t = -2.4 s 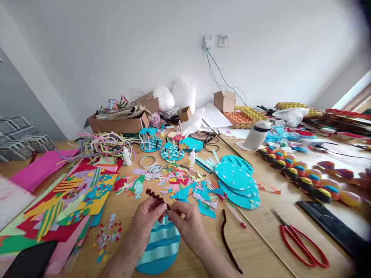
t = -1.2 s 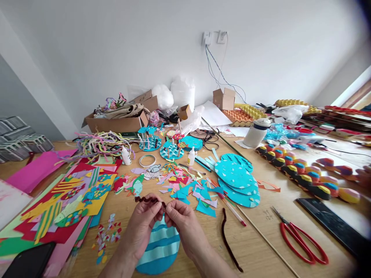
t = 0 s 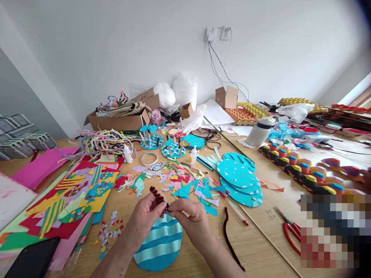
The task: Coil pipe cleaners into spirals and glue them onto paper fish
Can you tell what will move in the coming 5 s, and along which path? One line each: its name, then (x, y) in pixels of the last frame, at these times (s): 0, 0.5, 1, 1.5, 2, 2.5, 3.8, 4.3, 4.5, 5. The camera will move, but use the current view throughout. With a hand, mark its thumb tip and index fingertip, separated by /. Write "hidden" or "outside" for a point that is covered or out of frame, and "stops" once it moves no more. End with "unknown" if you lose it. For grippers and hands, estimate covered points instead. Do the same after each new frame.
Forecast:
brown pipe cleaner: (159, 197) (160, 193) (157, 195) (161, 199) (156, 200) (160, 200) (156, 207) (156, 211) (161, 222) (159, 210)
left hand: (170, 202)/(166, 205) (170, 201)/(170, 205) (169, 203)/(167, 206) (172, 207)/(170, 209) (167, 201)/(166, 202) (168, 205)/(167, 208) (168, 204)/(168, 206) (167, 206)/(168, 211) (168, 212)/(173, 219) (170, 205)/(171, 212)
right hand: (168, 210)/(166, 215) (175, 207)/(167, 211) (171, 208)/(165, 214) (170, 208)/(172, 215) (172, 205)/(167, 206) (172, 207)/(167, 214) (173, 204)/(172, 210) (168, 205)/(171, 213) (169, 211)/(172, 216) (170, 201)/(173, 209)

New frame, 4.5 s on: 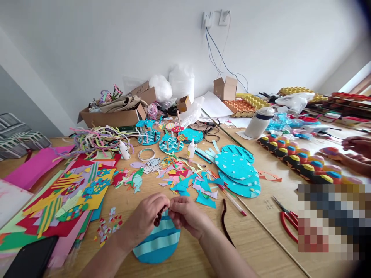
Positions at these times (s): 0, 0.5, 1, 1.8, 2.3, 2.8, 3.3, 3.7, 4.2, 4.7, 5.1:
brown pipe cleaner: (158, 216) (156, 205) (164, 219) (160, 208) (152, 201) (170, 187) (165, 193) (161, 193) (166, 196) (177, 204) (167, 192)
left hand: (166, 207)/(171, 213) (167, 200)/(168, 206) (164, 207)/(172, 212) (170, 208)/(171, 212) (165, 198)/(164, 200) (165, 194)/(166, 193) (171, 197)/(171, 201) (167, 197)/(166, 200) (171, 198)/(170, 203) (169, 197)/(167, 205) (169, 200)/(169, 206)
right hand: (167, 205)/(170, 210) (167, 195)/(171, 204) (170, 203)/(172, 206) (175, 208)/(174, 210) (169, 201)/(166, 201) (171, 195)/(172, 197) (169, 198)/(172, 199) (172, 196)/(169, 195) (173, 196)/(170, 202) (173, 199)/(169, 204) (171, 196)/(165, 199)

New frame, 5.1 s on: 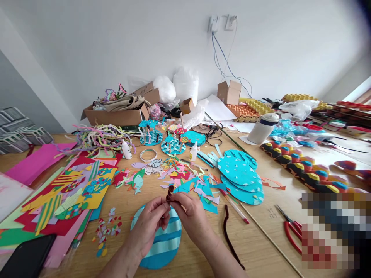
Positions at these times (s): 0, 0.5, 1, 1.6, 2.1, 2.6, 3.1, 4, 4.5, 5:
brown pipe cleaner: (169, 195) (165, 204) (164, 197) (162, 203) (162, 203) (212, 204) (240, 227) stops
brown pipe cleaner: (227, 238) (227, 238) (227, 238) (227, 238) (227, 238) (227, 238) (227, 238) (223, 230) (227, 220) (192, 230)
left hand: (171, 204)/(170, 210) (172, 203)/(168, 211) (167, 204)/(167, 211) (170, 205)/(168, 211) (169, 209)/(164, 214) (188, 224)/(183, 228) (200, 248)/(196, 254) (192, 247)/(185, 259) (194, 243)/(192, 248) (188, 207)/(191, 207)
right hand: (173, 200)/(167, 203) (171, 204)/(166, 208) (169, 204)/(168, 205) (170, 204)/(166, 210) (167, 205)/(163, 211) (220, 218)/(216, 221) (266, 235)/(260, 241) (244, 266)/(238, 270) (237, 247)/(234, 257) (206, 275)/(207, 275)

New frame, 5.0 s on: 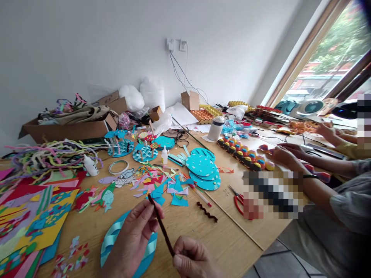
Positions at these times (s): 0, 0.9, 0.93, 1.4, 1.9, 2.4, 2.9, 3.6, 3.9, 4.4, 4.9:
brown pipe cleaner: (162, 225) (157, 219) (157, 218) (142, 215) (143, 221) (107, 217) (109, 248) (128, 220) (114, 211) (109, 234) (113, 234)
thin wooden stick: (232, 219) (232, 219) (232, 219) (224, 211) (201, 203) (131, 200) (81, 223) (123, 193) (127, 194) (138, 201) (143, 198)
left hand: (157, 206)/(159, 205) (145, 199)/(143, 199) (143, 199)/(141, 199) (141, 199)/(142, 204) (123, 199)/(125, 202) (74, 219)/(77, 220) (89, 217)/(94, 217) (108, 194)/(116, 191) (110, 191)/(112, 196) (117, 197)/(120, 193) (115, 201)/(117, 196)
right hand: (174, 260)/(179, 262) (179, 242)/(180, 250) (183, 236)/(185, 244) (225, 211)/(227, 218) (184, 201)/(188, 208) (127, 193)/(130, 194) (76, 226)/(94, 226) (112, 201)/(124, 204) (125, 193)/(129, 209) (134, 202)/(131, 210) (136, 199)/(134, 207)

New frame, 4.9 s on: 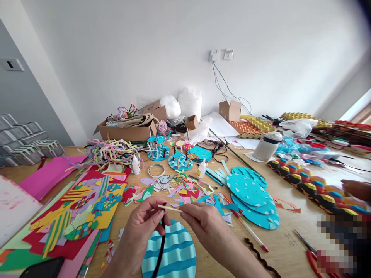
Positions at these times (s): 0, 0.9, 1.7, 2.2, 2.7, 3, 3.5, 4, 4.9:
brown pipe cleaner: (162, 244) (160, 245) (159, 248) (161, 249) (157, 252) (157, 253) (158, 257) (150, 257) (170, 197)
thin wooden stick: (194, 216) (195, 217) (198, 225) (198, 225) (197, 228) (199, 230) (199, 228) (198, 231) (191, 232)
left hand: (166, 210)/(166, 204) (165, 206)/(161, 213) (169, 214)/(166, 217) (167, 215)/(166, 213) (166, 217)/(166, 215) (168, 218)/(166, 217) (170, 219)/(167, 217) (166, 212)/(160, 214) (168, 225)/(168, 232)
right hand: (182, 213)/(178, 221) (180, 215)/(177, 223) (176, 219)/(173, 223) (174, 216)/(171, 224) (169, 218)/(166, 225) (171, 219)/(168, 229) (173, 218)/(171, 229) (161, 230)/(158, 231) (173, 214)/(172, 220)

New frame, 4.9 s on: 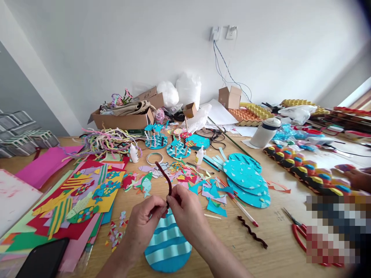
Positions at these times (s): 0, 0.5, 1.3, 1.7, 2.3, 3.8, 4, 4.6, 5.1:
brown pipe cleaner: (168, 181) (156, 178) (167, 232) (159, 225) (175, 228) (167, 185) (170, 187) (169, 217) (169, 215)
thin wooden stick: (188, 211) (207, 202) (182, 192) (185, 187) (194, 192) (195, 186) (201, 189) (194, 198) (194, 194)
left hand: (166, 206)/(167, 212) (157, 197)/(152, 198) (155, 202)/(158, 206) (155, 197)/(153, 196) (160, 199)/(158, 199) (159, 200)/(155, 198) (163, 204)/(160, 202) (162, 203)/(161, 205) (164, 198)/(159, 208)
right hand: (171, 197)/(170, 202) (180, 206)/(173, 201) (158, 206)/(162, 214) (168, 203)/(164, 210) (171, 210)/(160, 205) (180, 202)/(172, 195) (174, 197)/(167, 191) (168, 199)/(168, 208) (168, 200)/(169, 212)

